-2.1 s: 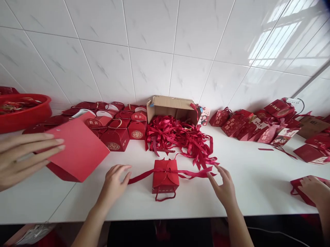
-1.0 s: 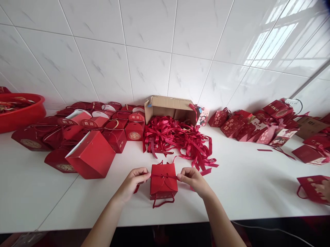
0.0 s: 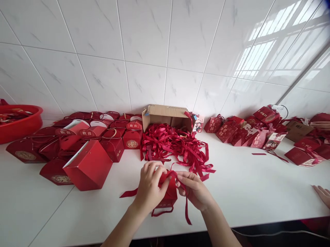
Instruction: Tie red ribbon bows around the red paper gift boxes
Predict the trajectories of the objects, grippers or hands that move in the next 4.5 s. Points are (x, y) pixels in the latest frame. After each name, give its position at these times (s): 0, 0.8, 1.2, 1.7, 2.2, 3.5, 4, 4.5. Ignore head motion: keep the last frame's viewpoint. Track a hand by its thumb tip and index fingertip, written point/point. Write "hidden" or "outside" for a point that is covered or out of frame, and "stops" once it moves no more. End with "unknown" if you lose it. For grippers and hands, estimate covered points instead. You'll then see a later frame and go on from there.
small red gift box with cord handles: (166, 191) (162, 190) (161, 191) (159, 193) (161, 194) (155, 198) stops
red satin ribbon: (171, 176) (161, 184) (162, 182) (168, 174) (164, 178) (162, 185) (162, 192) (156, 193)
left hand: (167, 177)/(166, 176) (155, 180)/(155, 172) (151, 181)/(145, 191) (168, 165)/(171, 161) (160, 181)/(160, 183) (156, 185)/(157, 186) (156, 186)/(156, 186) (151, 188)/(150, 189)
right hand: (178, 176)/(174, 178) (168, 178)/(166, 182) (166, 179)/(164, 182) (164, 180)/(168, 193) (165, 180)/(169, 180) (164, 186)/(159, 190) (167, 196)/(166, 191) (164, 186)/(155, 191)

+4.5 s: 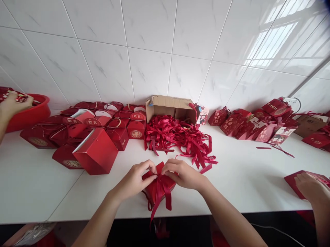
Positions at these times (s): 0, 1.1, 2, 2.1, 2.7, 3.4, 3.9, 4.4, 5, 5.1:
red satin ribbon: (160, 179) (160, 184) (163, 179) (166, 177) stops
left hand: (155, 175)/(154, 175) (154, 178)/(157, 181) (162, 173)/(152, 176) (163, 175)/(152, 176) (164, 180)/(153, 176) (166, 174)/(154, 176) (166, 179)/(158, 179) (167, 180)/(157, 179) (162, 173)/(154, 183) (162, 171)/(153, 182)
right hand: (167, 173)/(158, 177) (169, 178)/(157, 186) (170, 177)/(162, 183) (171, 175)/(167, 176) (177, 170)/(180, 171) (172, 171)/(172, 174) (175, 167)/(175, 172) (175, 175)/(171, 168) (170, 178)/(172, 177) (170, 177)/(172, 177)

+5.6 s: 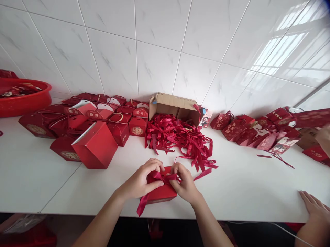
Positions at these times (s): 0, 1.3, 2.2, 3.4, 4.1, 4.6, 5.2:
small red gift box with cord handles: (161, 185) (159, 190) (163, 190) (237, 154) (241, 142) stops
red satin ribbon: (164, 177) (164, 181) (167, 180) (240, 148) (243, 138) stops
plain red wedge-shaped gift box: (96, 145) (96, 145) (96, 145) (96, 145) (97, 144) (147, 177) (167, 184)
left hand: (162, 181)/(155, 179) (163, 177)/(149, 180) (166, 183)/(152, 183) (161, 186)/(161, 179) (103, 156)/(54, 152) (132, 170)/(120, 161) (160, 179)/(159, 171)
right hand: (172, 178)/(176, 178) (170, 181)/(176, 182) (180, 179)/(175, 174) (230, 181)/(260, 185) (224, 183)/(234, 182) (214, 181)/(217, 176) (177, 184)/(187, 167)

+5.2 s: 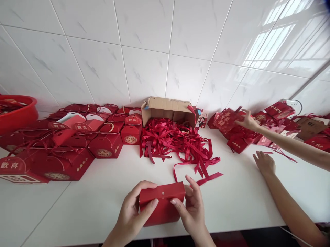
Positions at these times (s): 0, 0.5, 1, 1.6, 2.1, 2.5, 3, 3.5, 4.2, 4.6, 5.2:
plain red wedge-shaped gift box: (162, 204) (165, 202) (150, 173) (153, 175) (153, 175) (153, 175) (157, 182) (161, 192) (164, 195) (156, 220) (167, 212)
dark red handle strap: hidden hidden (178, 148) (202, 238) (195, 243) (186, 240) (165, 227) (151, 216) (150, 223) outside (158, 241)
left hand: (154, 198)/(154, 188) (154, 197)/(157, 195) (141, 167)/(136, 158) (186, 206)/(203, 207) (183, 216)/(189, 226) (155, 192)/(144, 183) (153, 177)/(152, 175) (156, 180)/(157, 180) (153, 205)/(153, 196) (162, 229)/(161, 206) (148, 239)/(161, 243)
right hand: (174, 201)/(184, 179) (167, 154)/(168, 154) (187, 155)/(187, 155) (204, 225)/(204, 231) (198, 240)/(201, 243) (187, 229)/(188, 227) (166, 193)/(168, 190) (162, 187)/(163, 186) (163, 193)/(174, 189) (161, 243)/(171, 228) (164, 230)/(175, 220)

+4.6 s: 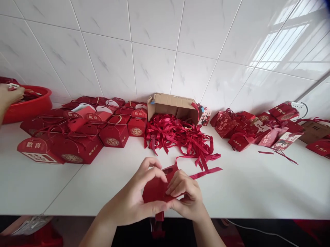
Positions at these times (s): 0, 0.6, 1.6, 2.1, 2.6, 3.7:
plain red wedge-shaped gift box: (161, 188) (172, 184) (166, 185) (166, 184) (169, 192) (171, 195)
dark red handle strap: (159, 216) (161, 208) (152, 198) (155, 213) (163, 194) (163, 189)
left hand: (165, 200)/(165, 182) (153, 207)/(164, 210) (152, 191)/(158, 192) (152, 210)/(161, 206) (155, 198)/(163, 187) (161, 192)/(167, 182)
right hand: (165, 207)/(173, 199) (167, 200)/(176, 195) (159, 202)/(170, 191) (163, 202)/(165, 194) (167, 187)/(167, 180) (170, 190)/(173, 191)

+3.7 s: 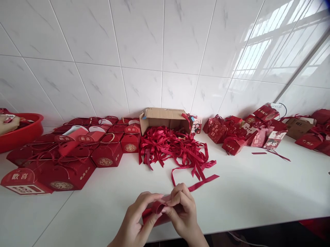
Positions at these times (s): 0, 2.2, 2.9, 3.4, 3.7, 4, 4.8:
red gift box with gold emblem: (68, 174) (96, 182) (163, 187) (163, 187) (165, 188) (164, 184) (165, 188)
red satin ribbon: (194, 187) (194, 187) (183, 208) (194, 242) (209, 238) (215, 228) (196, 219)
red gift box with white label: (25, 183) (54, 174) (67, 178) stops
left hand: (156, 211)/(162, 199) (107, 183)/(100, 173) outside/(186, 209) outside (166, 173)/(166, 166) (167, 209)/(177, 211) (164, 184)/(167, 177)
right hand: (164, 208)/(168, 208) (224, 194)/(221, 185) (189, 246)/(192, 231) (235, 203)/(228, 213) (235, 204)/(231, 198) (219, 189)/(219, 206) (178, 182)/(187, 194)

